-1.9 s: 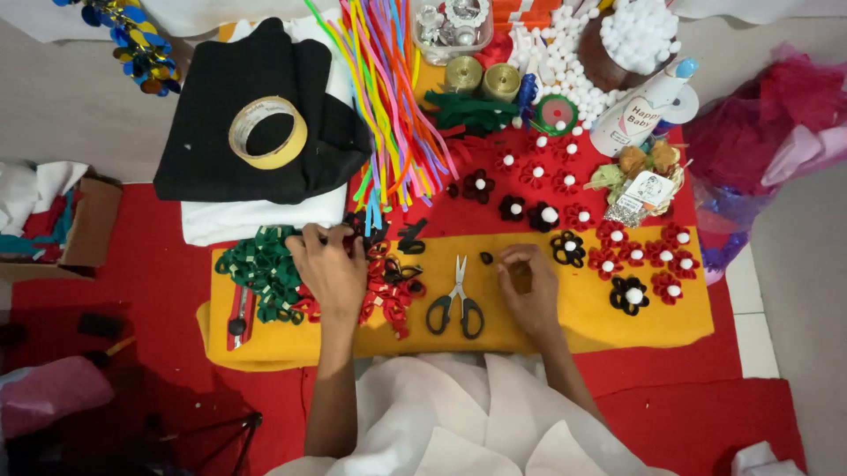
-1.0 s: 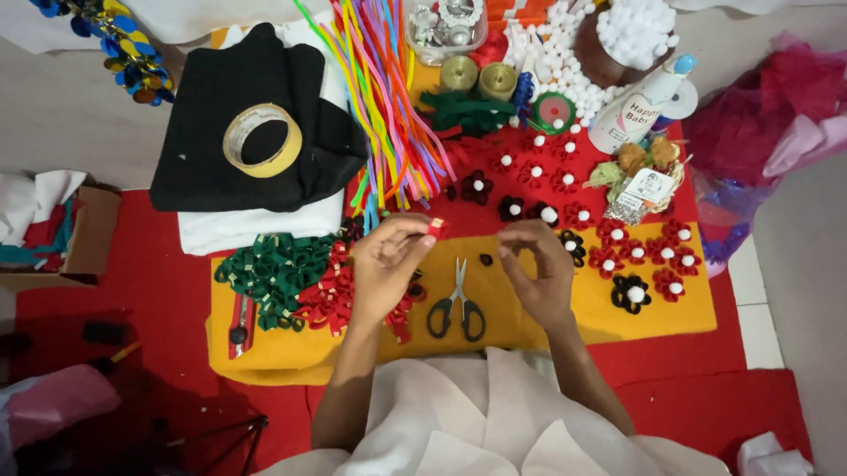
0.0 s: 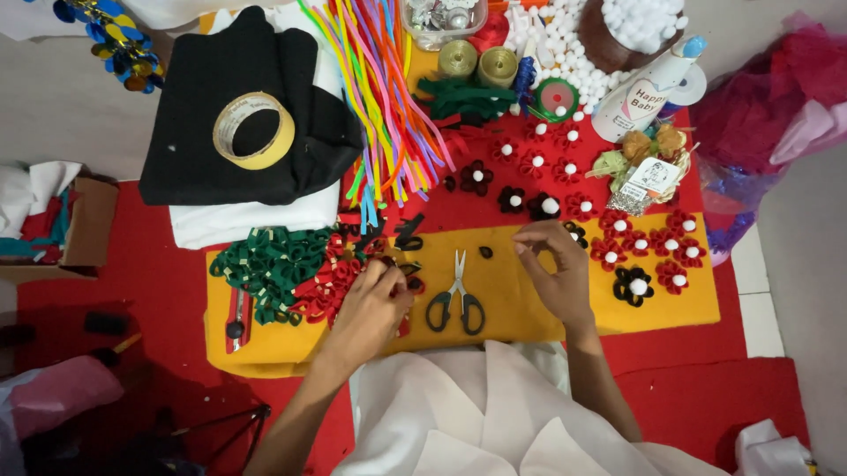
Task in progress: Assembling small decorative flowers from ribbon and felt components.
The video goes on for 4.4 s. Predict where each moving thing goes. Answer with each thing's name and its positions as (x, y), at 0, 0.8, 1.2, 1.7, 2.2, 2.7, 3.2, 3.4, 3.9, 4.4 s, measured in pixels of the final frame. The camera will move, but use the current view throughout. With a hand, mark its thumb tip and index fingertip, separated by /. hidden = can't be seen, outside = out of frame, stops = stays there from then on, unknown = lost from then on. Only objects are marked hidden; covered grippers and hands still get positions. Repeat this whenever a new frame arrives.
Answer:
red felt loop: hidden (435, 255) (445, 235) (449, 236) (451, 230) (496, 214) (478, 224) (469, 221) stops
left hand: (405, 307)/(404, 307) (428, 256)/(431, 242) (437, 234)/(440, 226) (440, 235)/(443, 226) (441, 231)/(444, 222) (413, 233)/(416, 232) (460, 223)/(461, 219) (453, 215)/(455, 214) (456, 226)/(462, 212) (455, 230)/(461, 216)
right hand: (519, 243)/(512, 236) (493, 246)/(493, 237) (454, 242)/(454, 221) (459, 239)/(461, 229) (454, 239)/(464, 226) (495, 218)/(494, 205) (481, 225)/(485, 218) (475, 221)/(479, 217) (474, 232)/(474, 216) (477, 233)/(475, 221)

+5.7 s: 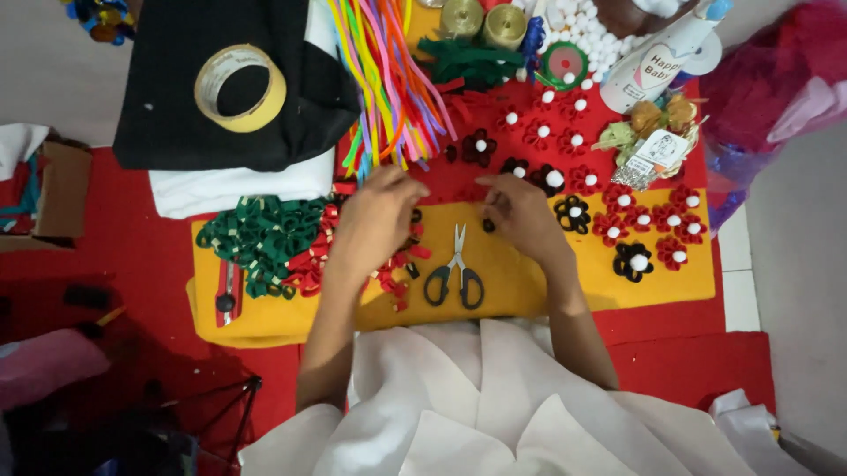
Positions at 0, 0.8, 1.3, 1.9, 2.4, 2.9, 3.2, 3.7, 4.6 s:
black felt loop: hidden hidden hidden (407, 225) (434, 216) (402, 212) (408, 215) stops
left hand: (414, 202)/(425, 199) (359, 240)/(356, 237) (376, 232)/(383, 232) (399, 222)/(403, 214) (432, 205)/(436, 195) (363, 261)/(362, 256) (390, 249)/(377, 237) (387, 244)/(379, 238) (447, 202)/(453, 197)
right hand: (484, 210)/(479, 187) (502, 216)/(496, 212) (493, 203)/(488, 198) (494, 201)/(489, 195) (440, 218)/(441, 194) (407, 216)/(399, 202) (453, 206)/(450, 201) (498, 187)/(495, 185) (456, 211)/(450, 194)

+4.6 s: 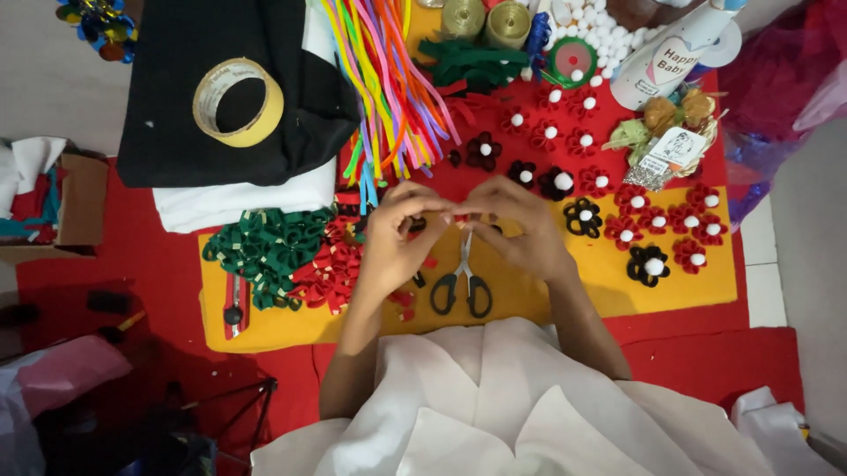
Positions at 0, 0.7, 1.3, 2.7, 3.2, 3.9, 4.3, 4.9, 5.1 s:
red felt loop: (462, 216) (480, 198) (480, 199) (478, 200) (478, 200) hidden hidden hidden hidden
red felt loop: hidden hidden hidden hidden hidden (458, 224) (464, 225) (490, 190) (486, 193)
left hand: (450, 213)/(457, 208) (473, 210)/(475, 185) (475, 206)/(479, 191) (382, 297)/(382, 286) (391, 278)/(391, 272) (451, 225)/(453, 221) (461, 241)/(458, 212) (464, 228)/(463, 199) (473, 220)/(475, 190)
right hand: (460, 223)/(453, 207) (492, 197)/(494, 187) (493, 198)/(487, 191) (515, 203)/(501, 196) (523, 206)/(509, 202) (465, 235)/(463, 208) (463, 230)/(462, 215) (494, 186)/(489, 177) (495, 186)/(492, 177)

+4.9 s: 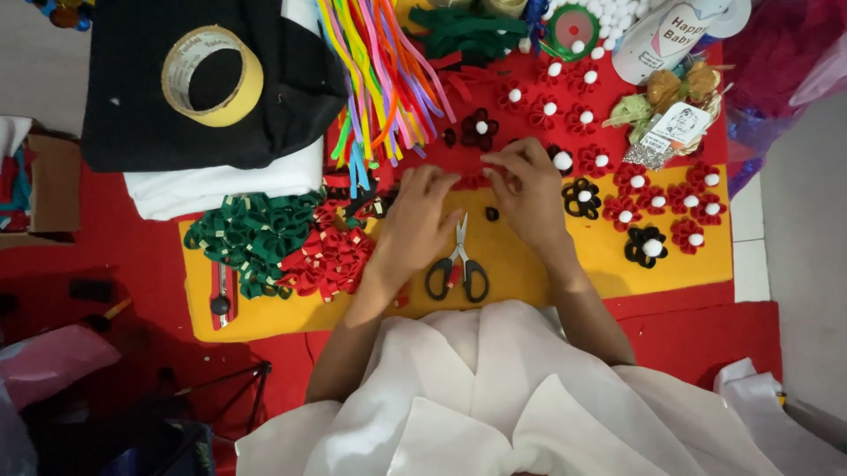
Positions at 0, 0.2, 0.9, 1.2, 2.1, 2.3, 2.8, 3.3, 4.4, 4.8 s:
red felt loop: hidden hidden hidden hidden hidden hidden (443, 216) (449, 195) (465, 196) (462, 187)
left hand: (459, 212)/(458, 181) (468, 202)/(471, 171) (476, 199)/(478, 167) (467, 196)/(475, 168) (408, 293)/(395, 281) (405, 284)/(399, 276) (445, 217)/(444, 200) (442, 193)/(445, 178) (458, 190)/(461, 186) (454, 185)/(463, 173)
right hand: (491, 166)/(485, 157) (492, 167)/(489, 157) (501, 170)/(486, 164) (499, 173)/(491, 159) (512, 198)/(503, 197) (511, 194)/(503, 193) (464, 225)/(466, 209) (463, 200)/(465, 190) (470, 198)/(472, 197) (468, 197)/(467, 198)

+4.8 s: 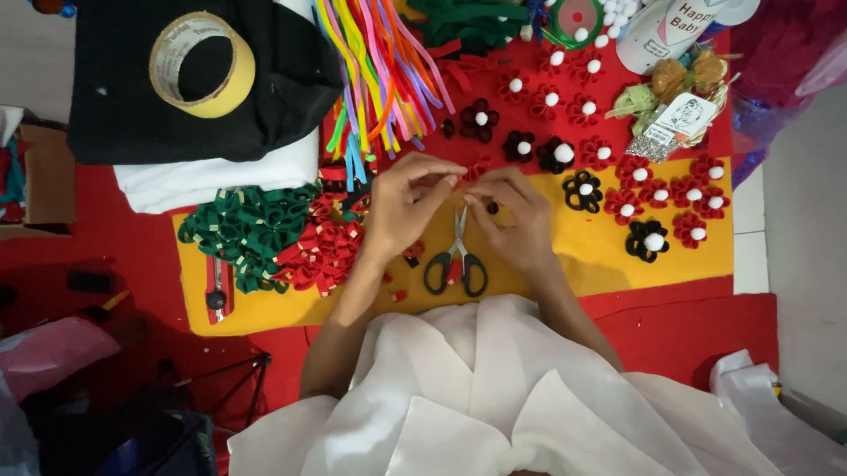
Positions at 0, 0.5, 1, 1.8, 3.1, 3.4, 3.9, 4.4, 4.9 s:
red felt loop: (461, 180) (464, 163) (467, 165) hidden hidden hidden hidden hidden hidden
red felt loop: hidden hidden hidden hidden (417, 217) (443, 209) (487, 155) (468, 156) (461, 157)
left hand: (452, 178)/(462, 165) (464, 158)/(468, 160) (466, 162)/(471, 166) (368, 279)/(376, 272) (412, 218)/(409, 213) (438, 215)/(437, 200) (438, 205)/(437, 183) (456, 184)/(459, 146) (455, 184)/(455, 137)
right hand: (466, 189)/(465, 190) (509, 190)/(507, 195) (512, 189)/(509, 192) (462, 247)/(458, 238) (443, 227)/(441, 209) (442, 213)/(440, 200) (488, 157)/(483, 148) (481, 146)/(477, 148) (476, 149)/(475, 155)

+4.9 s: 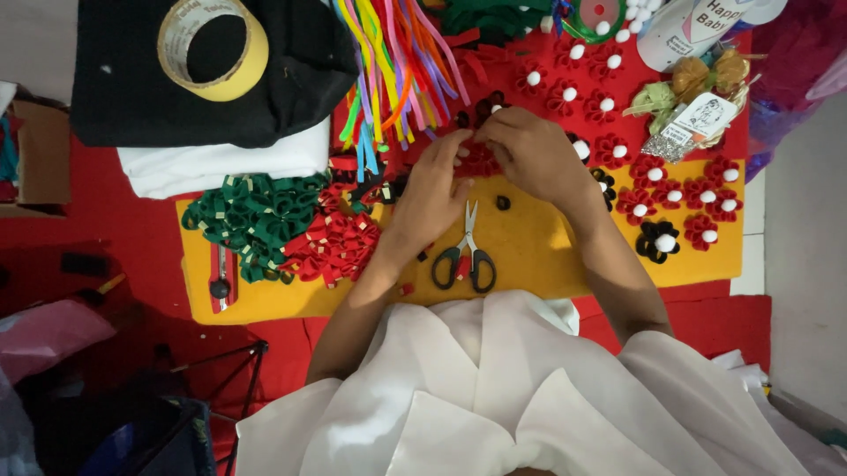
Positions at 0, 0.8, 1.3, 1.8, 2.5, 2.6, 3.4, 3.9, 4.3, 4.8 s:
red felt loop: hidden hidden (382, 239) (403, 230) hidden hidden hidden hidden hidden hidden
left hand: (468, 177)/(471, 128) (465, 173)/(471, 122) (379, 236)/(374, 227) (396, 231)/(406, 222) (425, 222)/(421, 203) (424, 221)/(420, 201) (470, 172)/(478, 130) (477, 171)/(486, 133) (484, 172)/(490, 142) (473, 174)/(490, 143)
right hand: (492, 142)/(491, 148) (494, 144)/(483, 136) (549, 176)/(533, 176) (545, 189)/(531, 190) (495, 174)/(489, 161) (506, 157)/(500, 146) (511, 138)/(496, 142) (512, 139)/(502, 135) (514, 144)/(512, 144) (505, 155)/(510, 153)

